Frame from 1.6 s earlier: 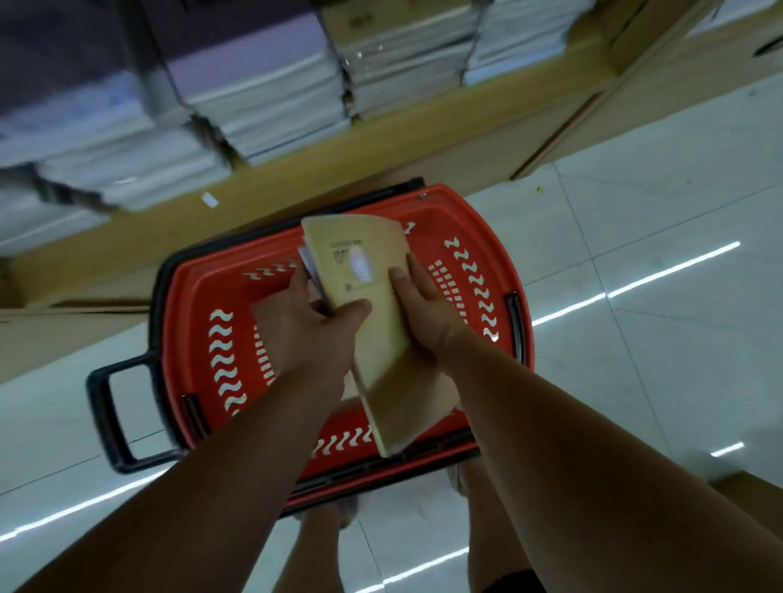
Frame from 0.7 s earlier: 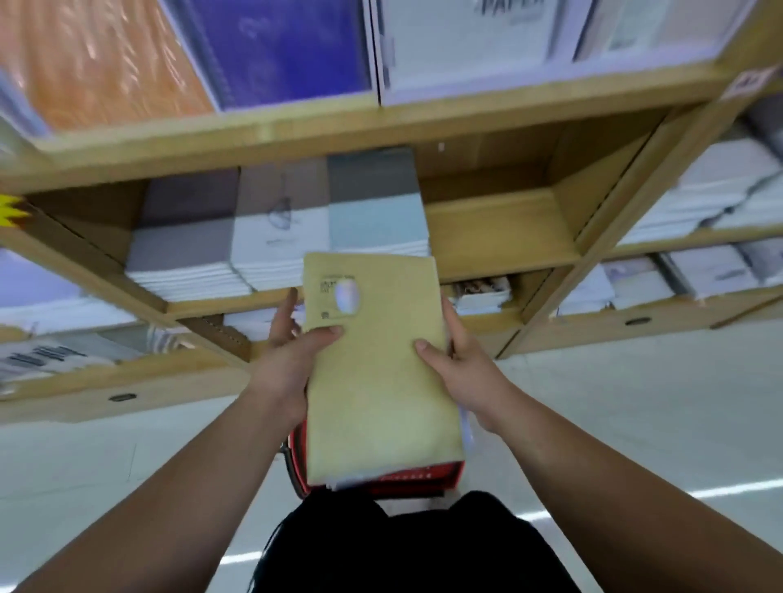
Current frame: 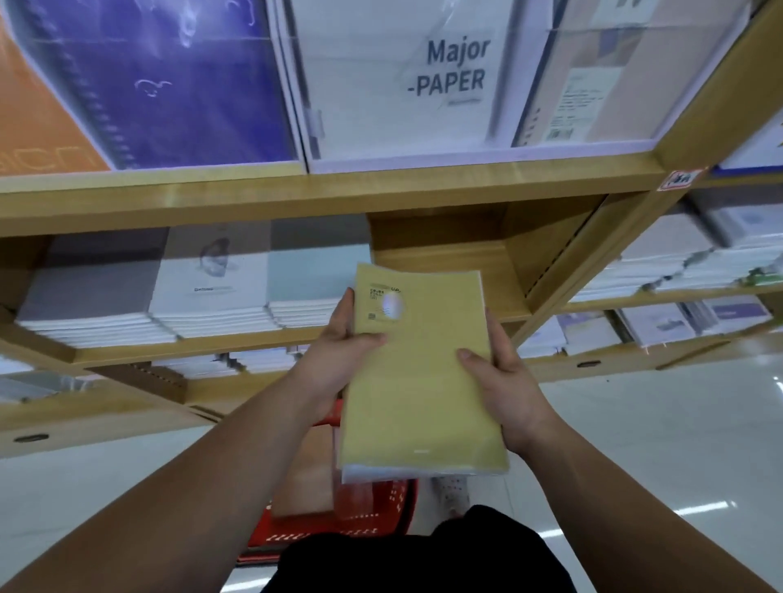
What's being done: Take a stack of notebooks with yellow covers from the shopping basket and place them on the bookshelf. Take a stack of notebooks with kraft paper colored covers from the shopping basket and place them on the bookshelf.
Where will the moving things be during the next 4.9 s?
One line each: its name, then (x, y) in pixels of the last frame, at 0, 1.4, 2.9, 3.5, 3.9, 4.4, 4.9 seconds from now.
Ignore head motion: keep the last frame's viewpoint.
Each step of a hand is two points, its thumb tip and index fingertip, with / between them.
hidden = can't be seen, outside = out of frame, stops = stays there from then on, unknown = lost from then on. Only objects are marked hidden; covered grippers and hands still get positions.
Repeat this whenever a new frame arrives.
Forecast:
stack of yellow notebooks: (422, 369) (425, 282) (414, 257) (418, 256) (417, 284) (417, 284) hidden
left hand: (383, 343)/(374, 291) (381, 331)/(392, 345) (413, 323)/(406, 312) (405, 325)/(401, 315) (300, 418)/(301, 415) (274, 460)/(271, 453) (331, 471)/(332, 442)
right hand: (462, 356)/(474, 311) (442, 320)/(464, 283) (449, 260)/(451, 240) (460, 296)/(465, 282) (395, 406)/(404, 394) (327, 464)/(331, 461) (343, 463)/(352, 458)

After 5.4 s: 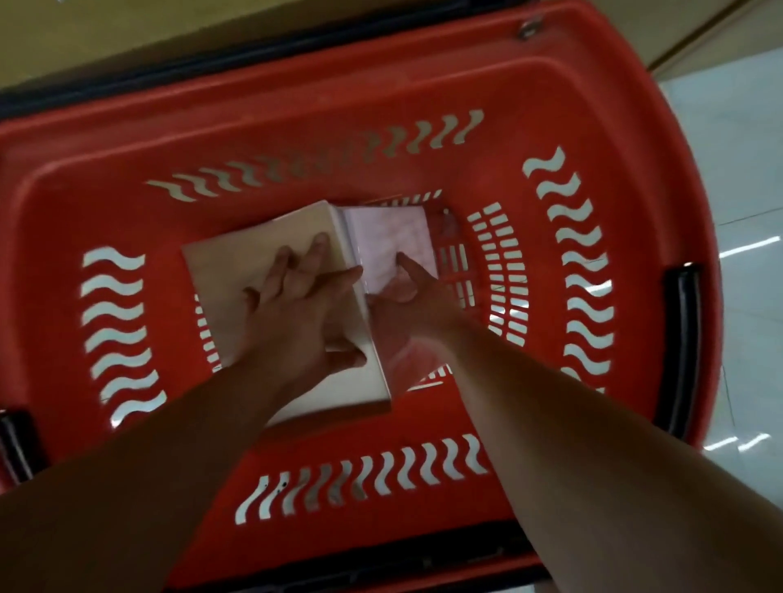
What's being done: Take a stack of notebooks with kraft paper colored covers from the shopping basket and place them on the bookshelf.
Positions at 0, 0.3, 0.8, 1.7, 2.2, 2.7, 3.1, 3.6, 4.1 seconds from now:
stack of kraft paper notebooks: (288, 312) (288, 312) (288, 312) (288, 312) (288, 312) (298, 330) (278, 337) (267, 337) (280, 337)
stack of white lined notebooks: (391, 275) (391, 275) (398, 302) (410, 321) (420, 323) (408, 326) (362, 327) stops
left hand: (363, 367)/(358, 268) (356, 370)/(353, 269) (360, 365)/(354, 264) (369, 380)/(378, 289) (371, 383)/(383, 297) (377, 369)/(369, 301) (327, 380)/(317, 288) (273, 332)/(229, 299) (285, 336)/(215, 286)
right hand: (382, 298)/(409, 260) (348, 271)/(374, 217) (351, 248)/(364, 216) (386, 264)/(397, 226) (417, 285)/(442, 223) (399, 270)/(433, 252) (353, 281)/(384, 249) (323, 334)/(346, 286) (337, 336)/(374, 275)

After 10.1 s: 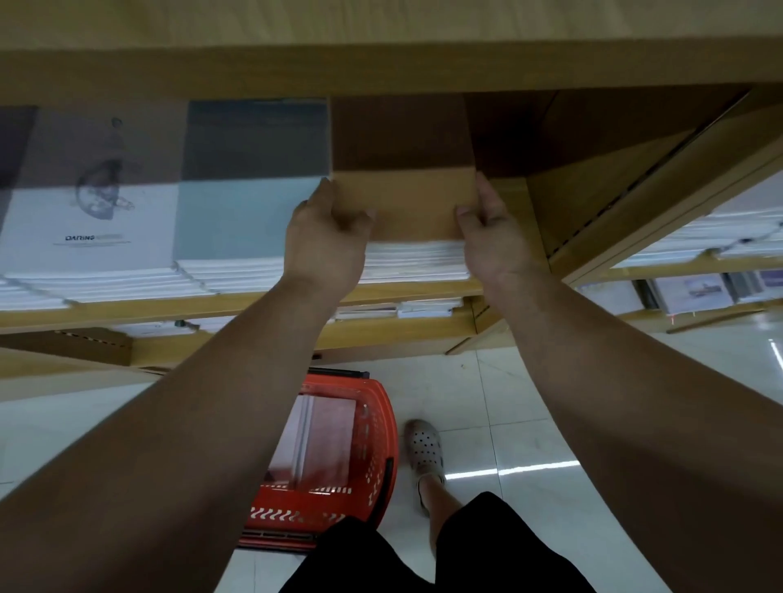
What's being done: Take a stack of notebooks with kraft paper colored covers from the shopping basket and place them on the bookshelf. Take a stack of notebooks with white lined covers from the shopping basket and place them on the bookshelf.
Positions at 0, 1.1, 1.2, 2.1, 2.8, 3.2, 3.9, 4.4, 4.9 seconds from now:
stack of kraft paper notebooks: (403, 177) (248, 185) (262, 184) (255, 181) (255, 181) (255, 181) hidden hidden hidden
stack of white lined notebooks: (312, 440) (312, 440) (312, 440) (312, 440) (312, 440) (312, 440) (312, 440) (302, 440) (291, 438)
left hand: (363, 210)/(350, 187) (259, 280)/(172, 195) (263, 269)/(186, 187) (298, 249)/(307, 192) (188, 383)/(179, 340) (146, 482)/(155, 429) (299, 434)/(283, 411) (315, 431)/(307, 419) (269, 433)/(261, 409)
right hand: (463, 208)/(474, 171) (286, 250)/(337, 183) (296, 254)/(347, 180) (348, 257)/(364, 187) (276, 352)/(290, 283) (237, 476)/(271, 431) (314, 428)/(332, 413) (312, 434)/(320, 421) (301, 438)/(323, 418)

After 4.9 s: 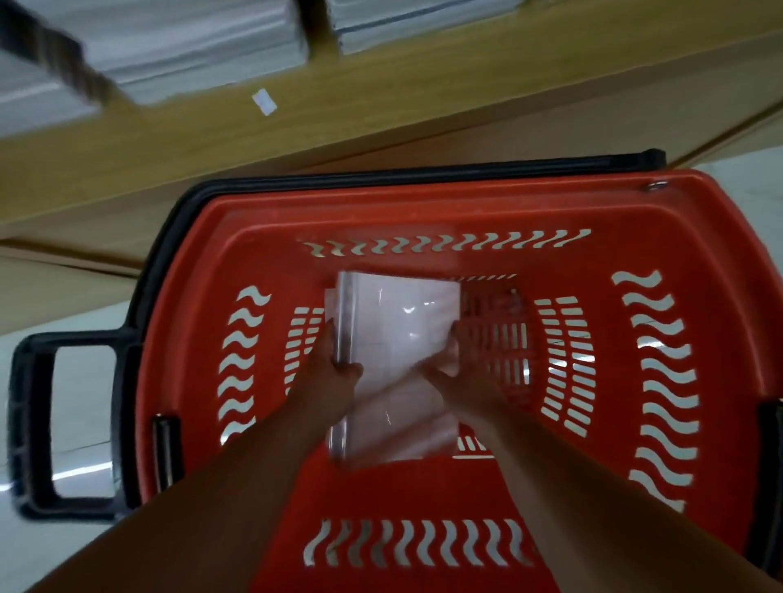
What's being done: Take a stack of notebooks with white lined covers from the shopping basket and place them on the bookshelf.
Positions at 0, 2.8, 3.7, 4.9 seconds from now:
stack of white lined notebooks: (394, 364) (437, 382) (440, 377) (450, 387)
left hand: (358, 362)/(330, 319) (429, 358)/(391, 340) (416, 358)/(370, 338) (424, 376)/(410, 365)
right hand: (422, 363)/(453, 321) (480, 351)/(498, 351) (489, 350)/(503, 349) (479, 361)/(475, 360)

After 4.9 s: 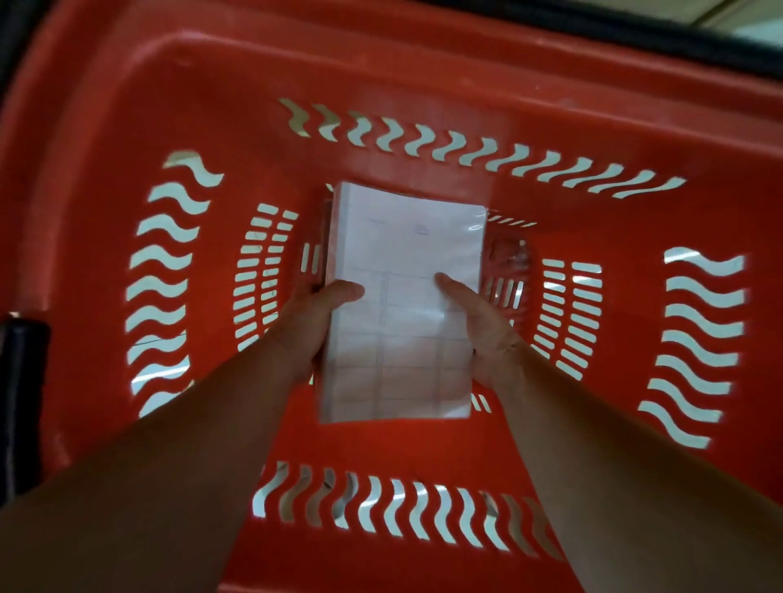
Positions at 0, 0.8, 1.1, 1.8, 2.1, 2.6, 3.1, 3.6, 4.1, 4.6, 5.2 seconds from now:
stack of white lined notebooks: (401, 303) (443, 367) hidden hidden hidden hidden hidden hidden hidden hidden hidden
left hand: (368, 289)/(354, 278) (313, 297)/(345, 295) unknown
right hand: (435, 271)/(434, 273) (545, 266)/(518, 266) unknown

